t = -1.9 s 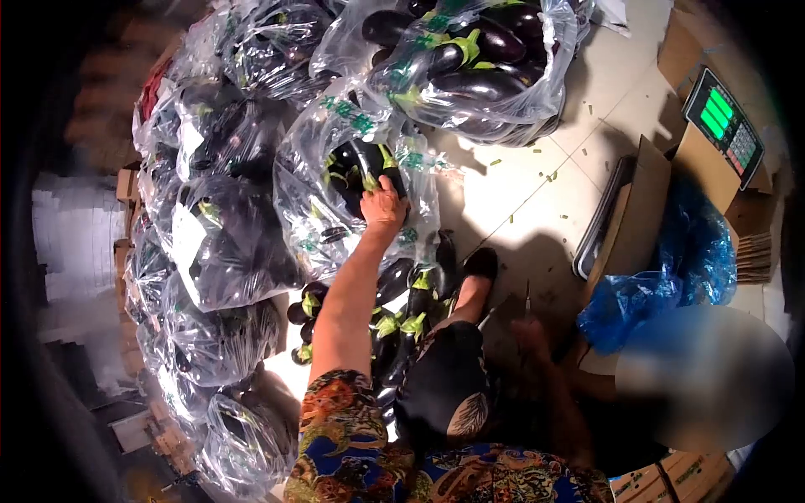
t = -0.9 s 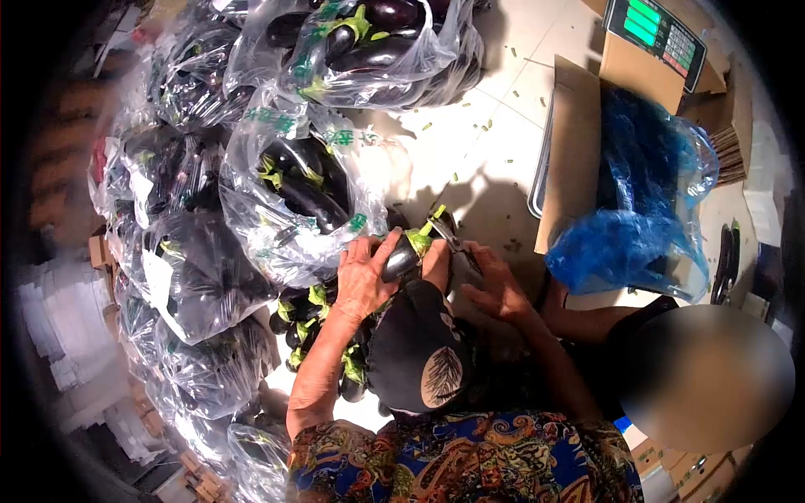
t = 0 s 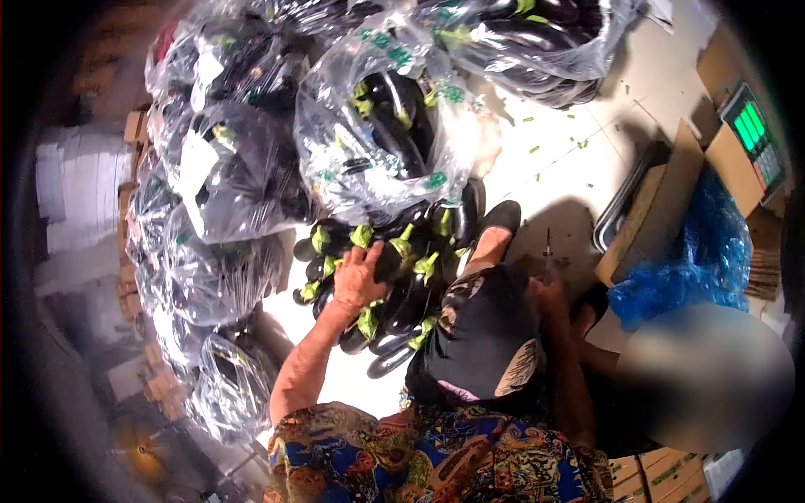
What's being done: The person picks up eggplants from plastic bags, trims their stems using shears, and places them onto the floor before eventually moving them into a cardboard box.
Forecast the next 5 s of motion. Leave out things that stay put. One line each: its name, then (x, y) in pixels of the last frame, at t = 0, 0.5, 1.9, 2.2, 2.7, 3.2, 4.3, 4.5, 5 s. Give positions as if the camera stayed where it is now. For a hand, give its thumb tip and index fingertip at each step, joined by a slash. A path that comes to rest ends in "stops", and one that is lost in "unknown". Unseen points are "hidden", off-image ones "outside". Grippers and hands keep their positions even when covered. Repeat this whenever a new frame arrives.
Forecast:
metal shears: (550, 262) (548, 266) (547, 243) (541, 246) (552, 257) (548, 248) (548, 271) (547, 266) (534, 253)
dark purple eggplant: (384, 262) (370, 274) hidden hidden hidden hidden hidden hidden hidden
long purple eggplant: (396, 141) (396, 141) (452, 212) (440, 212) (352, 247) (359, 271) stops
left hand: (382, 286)/(381, 243) (371, 283)/(367, 250) (466, 237)/(493, 184) (458, 234)/(493, 195) (373, 262)/(389, 223) (305, 307)/(308, 284) (404, 139)/(423, 119) (409, 120)/(422, 109) (435, 109)/(451, 71)
right hand: (529, 279)/(540, 270) (529, 283)/(542, 273) (534, 285)/(557, 247) (531, 283)/(550, 253) (534, 278)/(543, 266) (529, 284)/(533, 275) (530, 295)/(536, 276) (527, 286)/(538, 273) (518, 277)/(535, 249)

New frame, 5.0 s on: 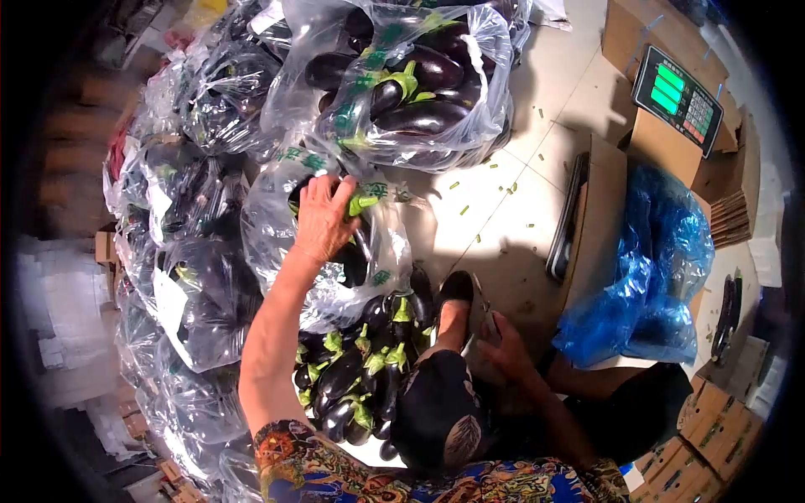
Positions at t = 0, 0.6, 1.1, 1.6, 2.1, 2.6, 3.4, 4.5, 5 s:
metal shears: (488, 317) (493, 321) (484, 327) (505, 307) hidden hidden (502, 313) (500, 312) (485, 315)
small purple eggplant: (321, 201) (427, 297) (419, 318) (280, 408) (353, 451) stops
slender purple eggplant: hidden hidden hidden hidden hidden hidden hidden (311, 266) (351, 290)
left hand: (356, 221)/(357, 183) (443, 309)/(455, 265) (433, 323)/(446, 287) (296, 406)/(293, 379) (344, 457)/(337, 446) (353, 367)/(352, 355) (275, 253)/(274, 251) (318, 264)/(311, 250) (365, 289)/(355, 267)
right hand: (479, 344)/(489, 312) (491, 360)/(511, 311) (484, 353)/(491, 331) (492, 337)/(497, 323) (506, 349)/(515, 332) (504, 353)/(517, 333) (489, 335)/(499, 321) (484, 334)/(498, 318) (480, 344)/(491, 311)

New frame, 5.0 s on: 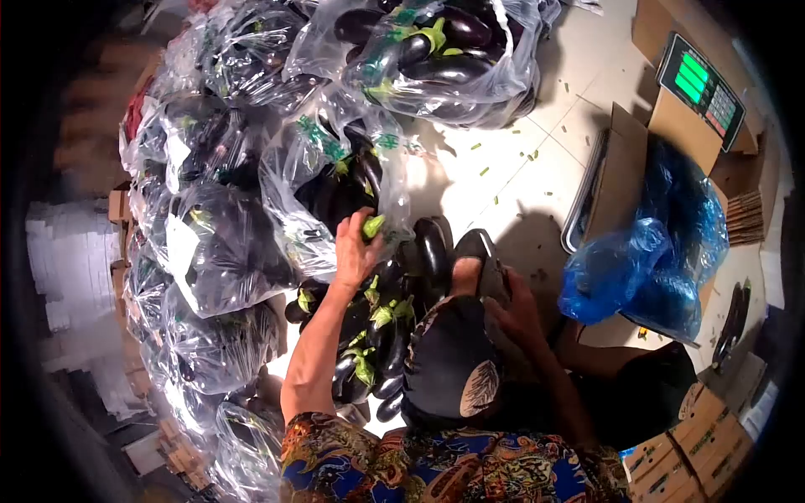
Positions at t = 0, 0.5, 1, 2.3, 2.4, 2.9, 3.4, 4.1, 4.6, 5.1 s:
metal shears: (498, 272) (475, 268) (500, 270) (523, 274) (522, 273) (503, 269) (491, 272) (500, 281) (507, 285) (510, 281)
slender purple eggplant: (365, 236) (380, 245) (445, 246) (417, 279) stops
glossy purple eggplant: hidden hidden hidden (321, 197) (325, 194) (334, 185) (413, 251) (417, 266) (416, 274) (369, 352)
left hand: (380, 236)/(371, 212) (391, 240)/(385, 197) (462, 253)/(468, 215) (361, 199)/(352, 185) (346, 191)/(330, 176) (345, 199)/(331, 177) (411, 269)/(428, 219) (418, 280)/(437, 237) (414, 287)/(432, 241) (364, 335)/(354, 305)
right hand: (491, 301)/(504, 269) (477, 306)/(490, 259) (502, 311)/(520, 258) (506, 298)/(517, 286) (507, 300)/(518, 285) (493, 299)/(504, 271) (488, 309)/(497, 262) (491, 320)/(500, 275) (498, 307)/(506, 286) (498, 306)/(506, 283)

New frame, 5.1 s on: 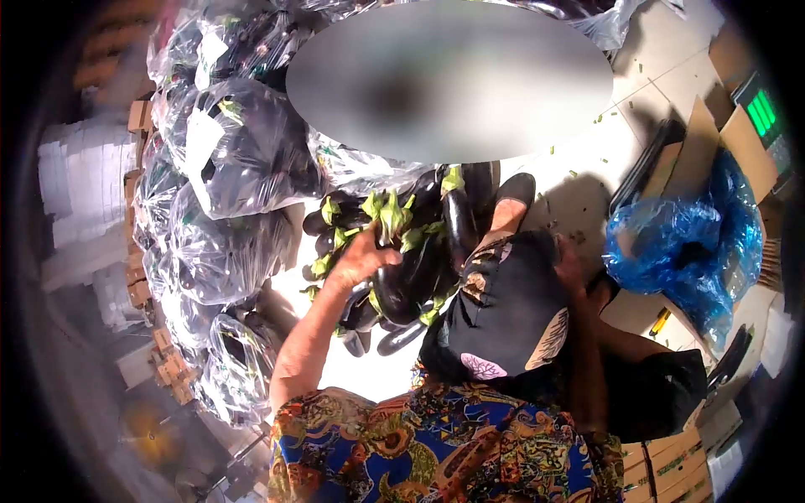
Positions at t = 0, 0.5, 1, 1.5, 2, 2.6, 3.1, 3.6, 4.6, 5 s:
metal shears: (560, 233) (558, 233) (554, 235) (552, 236) (553, 224) (550, 196) (539, 184) (542, 186) (562, 226) (570, 228)
clear plastic bag with green print: (365, 170) (365, 170) (366, 135) (398, 104) stops
glossy purple eggplant: (392, 277) (441, 246) (449, 250) stops
large purple eggplant: hidden hidden hidden (344, 107) (362, 102) (479, 114) (483, 110) (487, 113) (427, 216) (408, 253)
left hand: (393, 256)/(386, 223) (440, 223)/(412, 217) (331, 157)/(324, 154) (351, 122)/(317, 112) (353, 91)/(368, 101) (503, 108)/(462, 118) (509, 106)/(468, 117) (516, 112)/(476, 118) (398, 264)/(391, 220) (407, 315)/(379, 275)
right hand: (539, 256)/(550, 236) (540, 255)/(555, 238) (540, 252)/(557, 234) (535, 255)/(555, 236) (538, 247)/(556, 216) (546, 229)/(574, 190) (532, 207)/(564, 173) (531, 205)/(565, 173) (542, 242)/(553, 229) (543, 254)/(554, 242)

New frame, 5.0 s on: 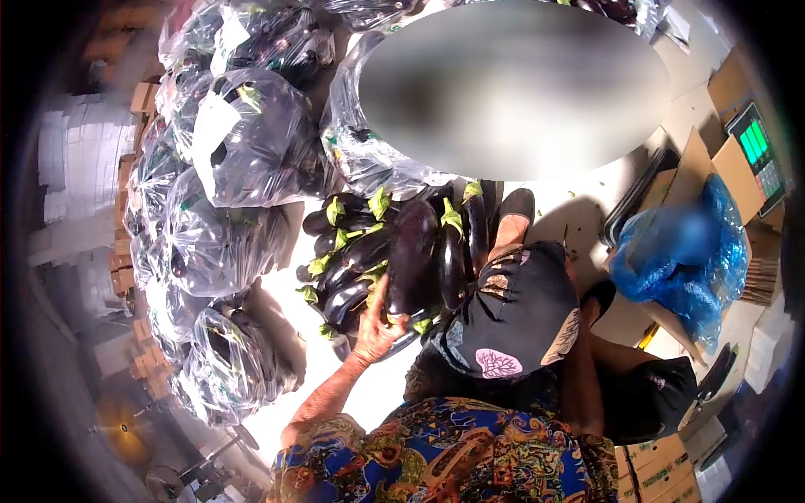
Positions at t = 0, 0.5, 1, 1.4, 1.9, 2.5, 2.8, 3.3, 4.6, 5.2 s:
metal shears: (566, 245) (563, 250) (561, 260) (552, 247) (552, 214) (566, 232) (555, 239) (561, 245) (560, 215) (567, 230)
clear plastic bag with green print: (371, 151) (371, 151) (408, 109) (410, 101) stops
plump purple eggplant: hidden hidden hidden (383, 66) (494, 127) (479, 147) (407, 166) (505, 155) (552, 156) (552, 156)
long reddish-purple eggplant: hidden hidden hidden hidden hidden hidden hidden (459, 60) (483, 82) (515, 135)
left hand: (410, 318)/(384, 277) (404, 211)/(401, 190) (388, 79)/(378, 61) (395, 66)/(382, 64) (502, 160)/(495, 138) (476, 189)/(472, 158) (376, 197)/(420, 185) (502, 176)/(487, 145) (487, 126)/(486, 123) (524, 170)/(544, 156)
right hand: (539, 268)/(549, 258) (538, 276)/(552, 261) (538, 272)/(562, 260) (535, 262)/(550, 249) (540, 243)/(559, 210) (553, 242)/(563, 222) (539, 256)/(552, 236) (540, 260)/(560, 246) (544, 234)/(560, 216) (549, 249)/(568, 229)

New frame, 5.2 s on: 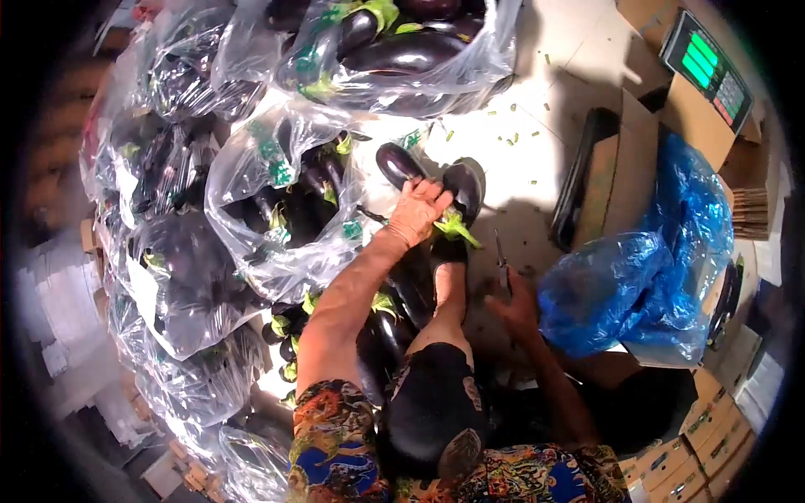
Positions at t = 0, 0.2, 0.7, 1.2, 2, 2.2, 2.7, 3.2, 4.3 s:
metal shears: (503, 268) (503, 265) (510, 267) (503, 268) (500, 277) (500, 276) (493, 277) (496, 273) (484, 265)
long reddish-purple eggplant: (413, 180) (414, 207) (399, 234) (406, 192) (420, 163) stops
long-stemmed purple eggplant: hidden hidden hidden hidden hidden hidden (323, 155) (327, 157) (410, 226)
left hand: (435, 217)/(450, 194) (453, 225)/(458, 185) (446, 251)/(457, 220) (443, 232)/(455, 219) (332, 149)/(314, 155) (324, 142)/(316, 128) (347, 144)/(329, 136) (347, 153)/(332, 138) (430, 228)/(423, 202)
right hand: (488, 298)/(504, 264) (488, 301)/(507, 260) (501, 301)/(519, 263) (489, 294)/(503, 269) (484, 301)/(494, 281) (483, 299)/(495, 279) (479, 299)/(490, 280) (481, 294)/(490, 277) (477, 305)/(487, 254)

